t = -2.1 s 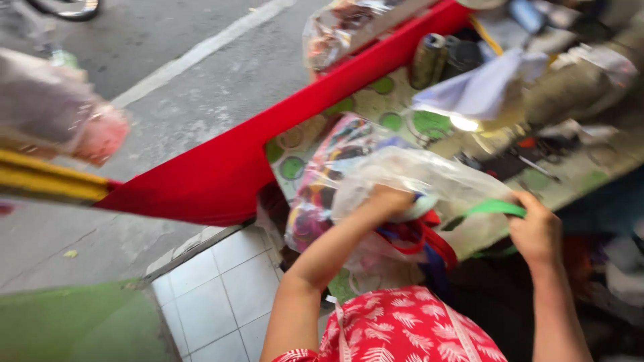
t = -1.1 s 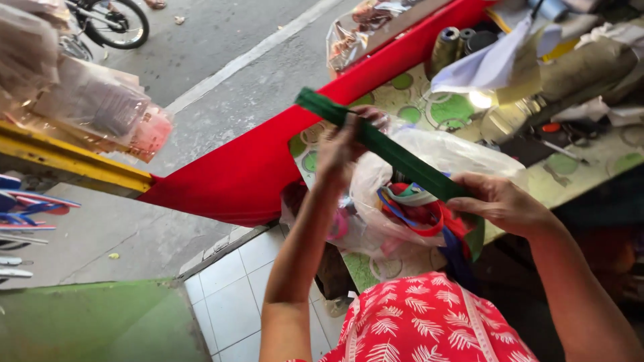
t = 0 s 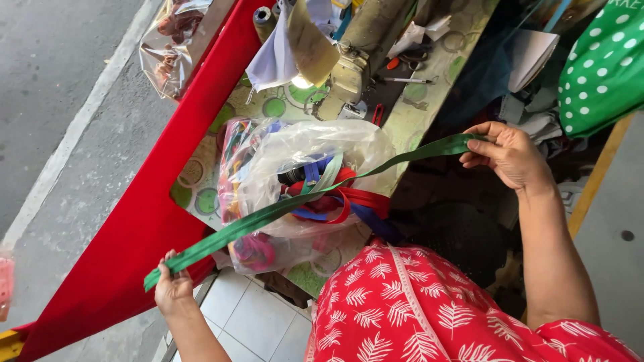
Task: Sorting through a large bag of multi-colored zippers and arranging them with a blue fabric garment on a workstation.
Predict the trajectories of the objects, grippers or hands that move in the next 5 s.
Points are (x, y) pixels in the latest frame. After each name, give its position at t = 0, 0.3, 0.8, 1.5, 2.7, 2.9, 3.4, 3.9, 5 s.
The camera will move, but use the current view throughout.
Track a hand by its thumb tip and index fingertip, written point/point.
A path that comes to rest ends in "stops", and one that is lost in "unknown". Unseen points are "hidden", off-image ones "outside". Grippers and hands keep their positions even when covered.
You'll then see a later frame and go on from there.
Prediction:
long green zipper: (317, 195) (321, 227) (335, 214) (324, 230) (317, 239) (318, 235) (321, 241) (319, 241) (312, 231)
left hand: (157, 265)/(162, 259) (170, 295)/(178, 291) (280, 230)/(283, 213) (337, 232)/(334, 227) (322, 223)/(324, 222) (321, 222)/(323, 221) (324, 226)/(329, 226) stops
right hand: (469, 144)/(466, 135) (457, 145)/(454, 137) (356, 189)/(354, 184) (326, 204)/(325, 201) (333, 218)/(331, 210) stops

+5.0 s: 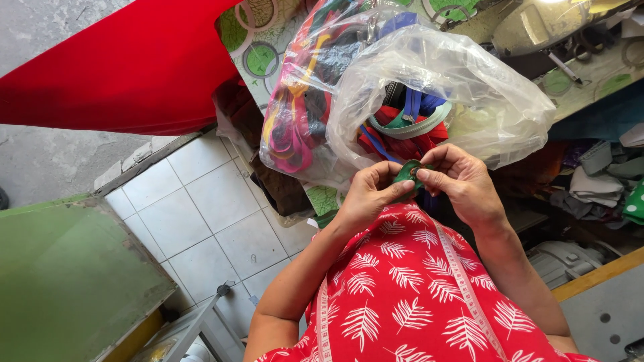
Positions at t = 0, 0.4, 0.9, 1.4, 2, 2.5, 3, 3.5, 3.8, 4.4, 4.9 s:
long green zipper: (408, 179) (414, 185) (485, 178) (496, 226) (603, 182) (458, 104) (444, 84) (508, 63) stops
large clear plastic bag of zippers: (397, 99) (397, 99) (397, 99) (397, 99) (397, 99) (394, 91) (392, 84) stops
bundle of red, blue and mint zippers: (409, 125) (409, 125) (409, 125) (409, 125) (409, 125) (409, 125) (409, 125) (405, 127) (432, 116) (468, 111) (468, 113)
left hand: (418, 183)/(415, 176) (414, 195)/(412, 185) (347, 207)/(345, 208) (444, 205)/(470, 197) (387, 144)/(388, 131) (364, 99)/(368, 84) (356, 97)/(362, 63) (355, 101)/(366, 61) (344, 100)/(354, 61) (355, 104)/(362, 67) (352, 91)/(364, 54)
right hand: (419, 172)/(422, 161) (419, 183)/(417, 178) (639, 162)/(634, 154) (446, 225)/(437, 208) (542, 193)/(545, 171) (438, 125)/(435, 101) (445, 95)/(444, 67) (396, 138)/(397, 99) (436, 121)/(433, 98) (486, 105)/(477, 88) (489, 114)/(480, 96)

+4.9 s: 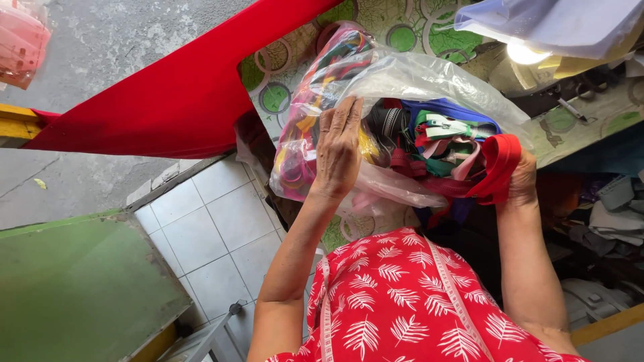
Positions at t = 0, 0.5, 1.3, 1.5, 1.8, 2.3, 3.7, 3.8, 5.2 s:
bundle of red, blue and mint zippers: (465, 149) (467, 149) (453, 147) (452, 149) (463, 141) (446, 143) (439, 132) stops
black zipper bunch: (386, 126) (386, 126) (393, 126) (391, 128) (412, 171) (389, 204) (467, 160) (504, 146) (430, 180)
left hand: (352, 129)/(360, 98) (351, 122)/(367, 100) (384, 131)/(371, 117) (391, 122)/(376, 117) (401, 203)/(402, 184) (380, 241)/(383, 227) (394, 233)/(404, 215) (382, 207)/(402, 190) (330, 145)/(321, 113)
right hand: (486, 149)/(478, 132) (488, 155)/(480, 136) (473, 156)/(467, 136) (470, 159)/(465, 135) (471, 138)/(483, 114) (456, 153)/(473, 123) (460, 180)/(473, 161) (489, 168)/(504, 150) (372, 155)/(356, 147)

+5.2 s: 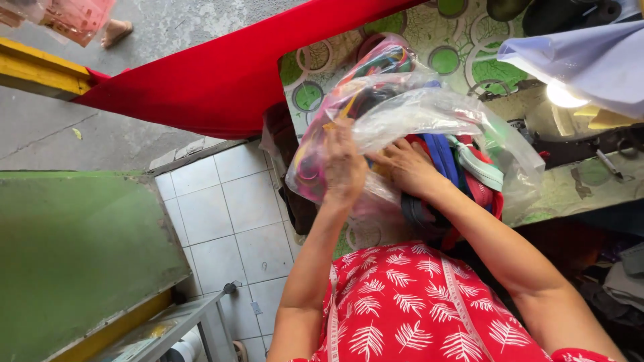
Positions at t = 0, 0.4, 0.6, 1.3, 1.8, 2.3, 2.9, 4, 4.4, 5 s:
large clear plastic bag of zippers: (408, 136) (406, 126) (406, 126) (400, 119) (404, 123) (406, 127) (409, 123) (411, 134) stops
bright green zipper: hidden hidden hidden hidden hidden hidden hidden hidden (431, 159) (443, 148)
left hand: (350, 150)/(347, 118) (332, 133)/(326, 95) (339, 134)/(335, 96) (331, 106)/(333, 74) (350, 130)/(355, 100) (359, 141)/(359, 107) (351, 124)/(357, 98) (365, 144)/(372, 126) (358, 129)/(358, 114) (361, 132)/(360, 122)
right hand: (389, 167)/(376, 157) (396, 151)/(397, 158) (383, 144)/(382, 145) (383, 162)/(386, 165) (384, 177)/(386, 181) (378, 154)/(369, 148) (410, 193)/(414, 194) (386, 174)/(379, 166) (446, 199)/(440, 205) (464, 181)/(448, 177)

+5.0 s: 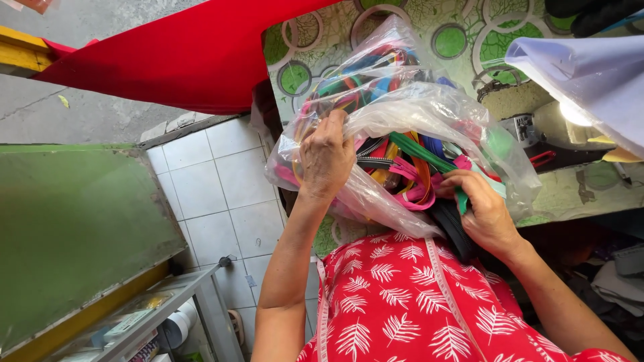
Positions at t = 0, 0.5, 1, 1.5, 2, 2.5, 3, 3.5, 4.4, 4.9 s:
large clear plastic bag of zippers: (402, 129) (402, 129) (399, 128) (400, 128) (400, 127) (394, 128) (384, 125) (388, 126) (409, 131) (410, 131)
pink zipper bundle: (415, 183) (414, 179) (420, 178) (416, 184) (417, 191) hidden hidden hidden hidden (439, 176)
bright green zipper: (433, 159) (420, 157) (445, 150) (441, 150) hidden hidden hidden (420, 197) stops
left hand: (345, 132)/(344, 121) (349, 141)/(347, 130) (349, 144)/(345, 130) (347, 151)/(347, 130) (345, 165)/(355, 136) (418, 183)/(416, 159) (407, 178)/(415, 150) (342, 123)/(349, 107) (359, 160)/(363, 126) (375, 164)/(377, 136)
right hand: (455, 190)/(438, 185) (438, 191)/(423, 179) (462, 166)/(460, 161) (454, 173)/(452, 169) (481, 194)/(442, 170) (410, 180)/(396, 174) (383, 158)/(381, 159) (412, 177)/(400, 180) (470, 206)/(461, 192) (362, 193)/(354, 165)

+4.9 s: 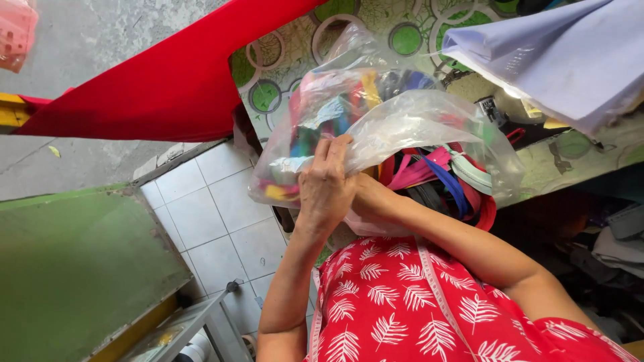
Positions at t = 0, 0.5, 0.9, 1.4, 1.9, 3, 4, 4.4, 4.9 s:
large clear plastic bag of zippers: (382, 131) (386, 132) (393, 138) (399, 142) (387, 142) stops
bundle of red, blue and mint zippers: (465, 183) (461, 179) (468, 183) (472, 185) (463, 193) (418, 201) (405, 198) (397, 175) (391, 172)
black zipper bunch: (431, 196) (431, 196) (428, 199) (444, 213) (448, 233) (418, 256) (399, 241) (384, 224) (389, 231)
left hand: (352, 168)/(349, 141) (351, 149)/(346, 130) (365, 164)/(353, 130) (386, 184)/(377, 154) (431, 202)/(429, 203) (425, 202)/(425, 185) (344, 159)/(355, 140) (317, 113)/(329, 101) (346, 107)/(348, 105)
right hand: (348, 198)/(335, 172) (452, 202)/(459, 179) (437, 216)/(436, 192) (456, 217)/(460, 196) (468, 197)/(478, 159) (419, 241)/(430, 197) (498, 231)/(483, 215) (528, 214)/(518, 204) (455, 216)/(465, 203)

